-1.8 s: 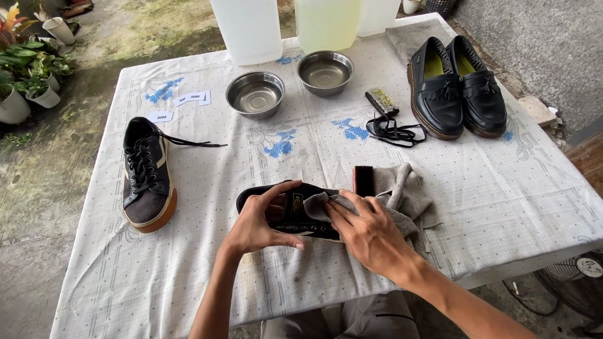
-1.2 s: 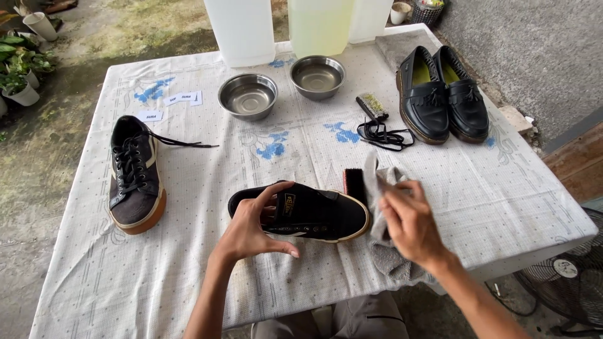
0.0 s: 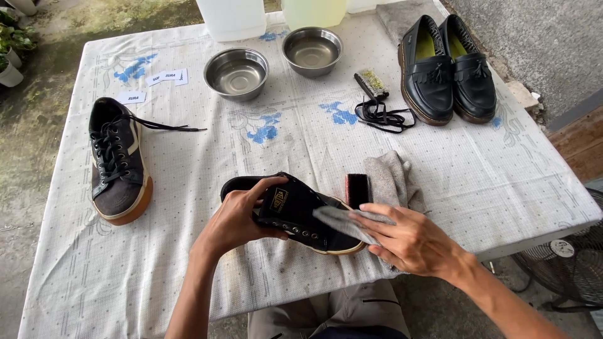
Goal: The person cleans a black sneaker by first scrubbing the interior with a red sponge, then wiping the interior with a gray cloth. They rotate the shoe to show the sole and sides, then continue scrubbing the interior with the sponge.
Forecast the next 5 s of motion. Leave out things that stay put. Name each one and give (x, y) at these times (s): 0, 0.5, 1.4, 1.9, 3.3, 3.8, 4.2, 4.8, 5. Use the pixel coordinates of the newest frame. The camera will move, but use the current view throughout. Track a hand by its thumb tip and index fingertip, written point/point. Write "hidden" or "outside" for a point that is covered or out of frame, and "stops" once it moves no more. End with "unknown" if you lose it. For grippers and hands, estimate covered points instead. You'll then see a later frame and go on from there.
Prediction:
unlaced black sneaker: (293, 215) (285, 210) (288, 208) (298, 209) (295, 215) (283, 209) (277, 211) (280, 192) (285, 153)
gray cloth: (384, 200) (382, 204) (381, 214) (388, 223) (460, 193) (473, 173) stops
left hand: (287, 242)/(287, 177) (287, 236)/(286, 176) (287, 232)/(286, 175) (287, 238)/(283, 172) (251, 193)/(274, 181) (264, 211)/(263, 194) (228, 194)/(222, 170) (254, 193)/(237, 152) (247, 158)/(237, 111)
right hand: (368, 248)/(368, 234) (314, 241)/(310, 206) (335, 239)/(321, 214) (376, 218)/(372, 191) (425, 189)/(439, 149) (303, 249)/(291, 202) (300, 252)/(300, 186) (285, 212)/(282, 168) (294, 165)/(279, 110)

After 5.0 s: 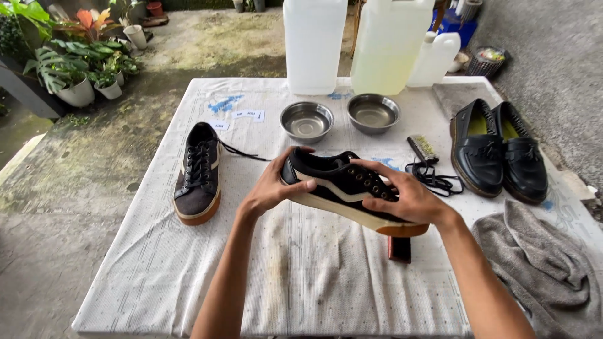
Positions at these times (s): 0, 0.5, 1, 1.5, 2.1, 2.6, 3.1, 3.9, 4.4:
unlaced black sneaker: (351, 192) (342, 120) (356, 103) (363, 104) (381, 134) (348, 135) (356, 137) (388, 128) (380, 142)
left hand: (320, 190)/(316, 151) (298, 123)/(288, 97) (297, 111)/(279, 71) (306, 125)/(282, 69) (386, 178)/(375, 101) (361, 173)/(335, 112) (357, 192)/(349, 121) (363, 190)/(357, 104) (369, 180)/(356, 84)
right hand: (359, 203)/(351, 156) (386, 168)/(396, 109) (409, 131)/(420, 98) (415, 135)/(423, 94) (413, 142)/(403, 116) (368, 177)/(372, 105) (357, 183)/(391, 121) (375, 167)/(447, 103) (382, 135)/(433, 67)

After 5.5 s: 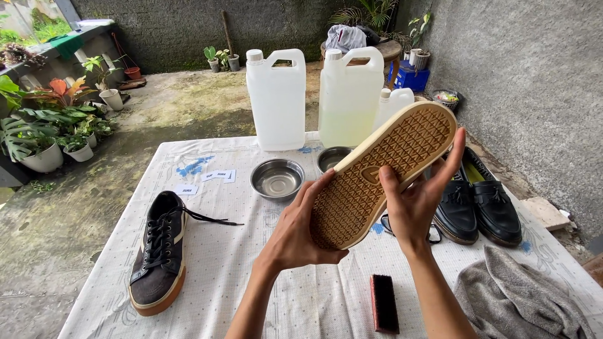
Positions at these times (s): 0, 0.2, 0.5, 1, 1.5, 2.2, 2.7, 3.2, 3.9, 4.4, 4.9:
unlaced black sneaker: (379, 176) (381, 176) (389, 163) (381, 170) (365, 173) (344, 169) (339, 178) (334, 176) (335, 176) (331, 177) (348, 187)
left hand: (344, 259)/(330, 170) (340, 259)/(328, 171) (316, 227)/(329, 186) (300, 205)/(301, 180) (294, 212)/(261, 157) (294, 211)/(255, 162) (288, 221)/(257, 175) (296, 223)/(230, 152) (289, 230)/(235, 160) (319, 227)/(252, 171) (341, 245)/(311, 222)
right hand: (381, 166)/(467, 128) (385, 170)/(478, 131) (372, 186)/(485, 136) (393, 201)/(475, 167) (383, 197)/(472, 177) (382, 198)/(436, 127) (377, 210)/(413, 158) (369, 202)/(415, 190) (378, 199)/(410, 188) (369, 194)/(405, 168) (383, 179)/(418, 157)

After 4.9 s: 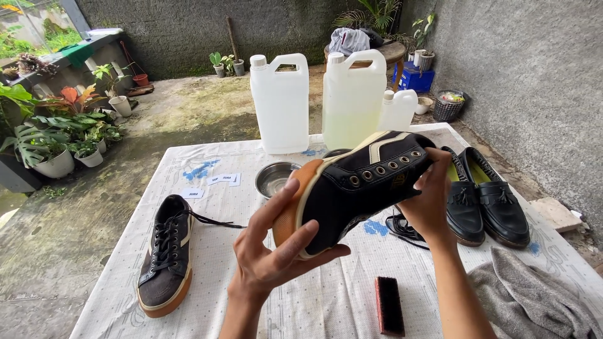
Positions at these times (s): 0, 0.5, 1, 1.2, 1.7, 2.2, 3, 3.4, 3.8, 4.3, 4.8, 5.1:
unlaced black sneaker: (351, 188) (352, 181) (349, 200) (338, 208) (331, 198) (317, 196) (311, 190) (316, 189) (314, 192) (309, 208) (308, 206) (306, 220)
left hand: (344, 246)/(313, 223) (304, 228)/(259, 176) (290, 210)/(249, 168) (277, 196)/(238, 174) (275, 211)/(247, 176) (280, 234)/(262, 170) (265, 197)/(246, 166) (269, 203)/(253, 171) (262, 204)/(250, 181) (249, 198)/(218, 196) (240, 220)/(234, 224) (272, 269)/(250, 280)
right hand: (386, 180)/(421, 159) (405, 184)/(468, 158) (423, 236)/(428, 234) (410, 253)/(406, 258) (398, 202)/(415, 173) (370, 219)/(367, 167) (352, 224)/(366, 175) (357, 218)/(372, 165) (365, 201)/(376, 170) (361, 203)/(368, 200) (355, 204)/(352, 202) (377, 199)/(386, 188)

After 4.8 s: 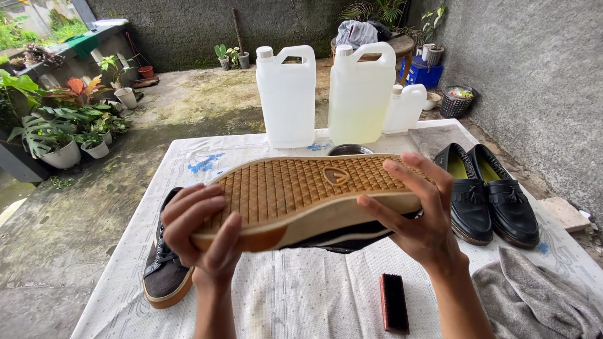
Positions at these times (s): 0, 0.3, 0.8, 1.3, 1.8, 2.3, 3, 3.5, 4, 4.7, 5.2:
unlaced black sneaker: (316, 202) (314, 216) (326, 195) (323, 224) (318, 258) (318, 267) (318, 266) (315, 272) (311, 280) (308, 280) (310, 288)
red brush with black bristles: (394, 303) (394, 303) (394, 303) (394, 303) (394, 303) (394, 303) (394, 303) (394, 303) (398, 294) (407, 328) outside
left hand: (247, 214)/(240, 219) (279, 265)/(257, 275) (280, 208)/(259, 156) (296, 240)/(282, 186) (293, 279)/(287, 237) (310, 271)/(312, 248) (332, 295)/(327, 265) (310, 290)/(305, 266) (316, 300)/(306, 268) (300, 291)/(287, 264) (305, 290)/(287, 272)
right hand: (363, 200)/(361, 198) (387, 196)/(397, 185) (366, 219)/(373, 157) (373, 205)/(359, 196) (355, 232)/(344, 231) (347, 242)/(341, 235) (349, 243)/(340, 235) (349, 263)/(350, 253) (381, 320)/(391, 275) outside/(404, 310) outside/(389, 302)

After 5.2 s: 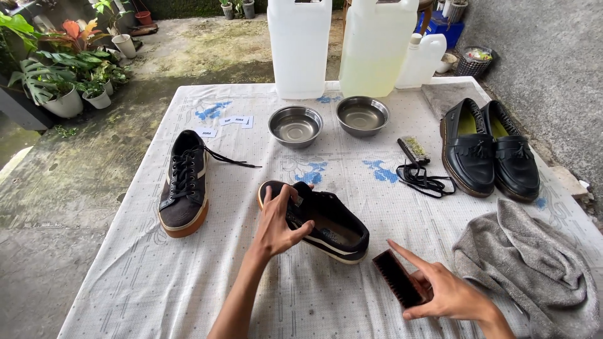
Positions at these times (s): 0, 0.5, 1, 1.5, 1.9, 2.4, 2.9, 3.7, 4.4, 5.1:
unlaced black sneaker: (316, 222) (311, 224) (306, 227) (300, 226) (299, 226) (301, 224) (308, 217) (307, 229) (309, 226) (310, 223)
red brush with black bristles: (399, 280) (409, 272) (370, 254) (333, 234) (318, 237) (316, 231) (347, 205) (323, 203) (320, 197) (331, 196)
left hand: (311, 223)/(294, 208) (299, 224)/(293, 198) (293, 228)/(296, 197) (300, 244)/(297, 192) (303, 253)/(297, 192) (312, 246)/(301, 192) (334, 236)/(303, 195) (311, 251)/(298, 209) (315, 252)/(301, 200) (308, 255)/(315, 194)
right hand: (395, 321)/(388, 241) (400, 309)/(398, 239) (381, 292)/(348, 223) (337, 266)/(311, 215) (324, 262)/(312, 219) (302, 252)/(317, 213) (324, 216)/(358, 183) (306, 217)/(334, 195) (301, 209)/(330, 188) (311, 204)/(340, 189)

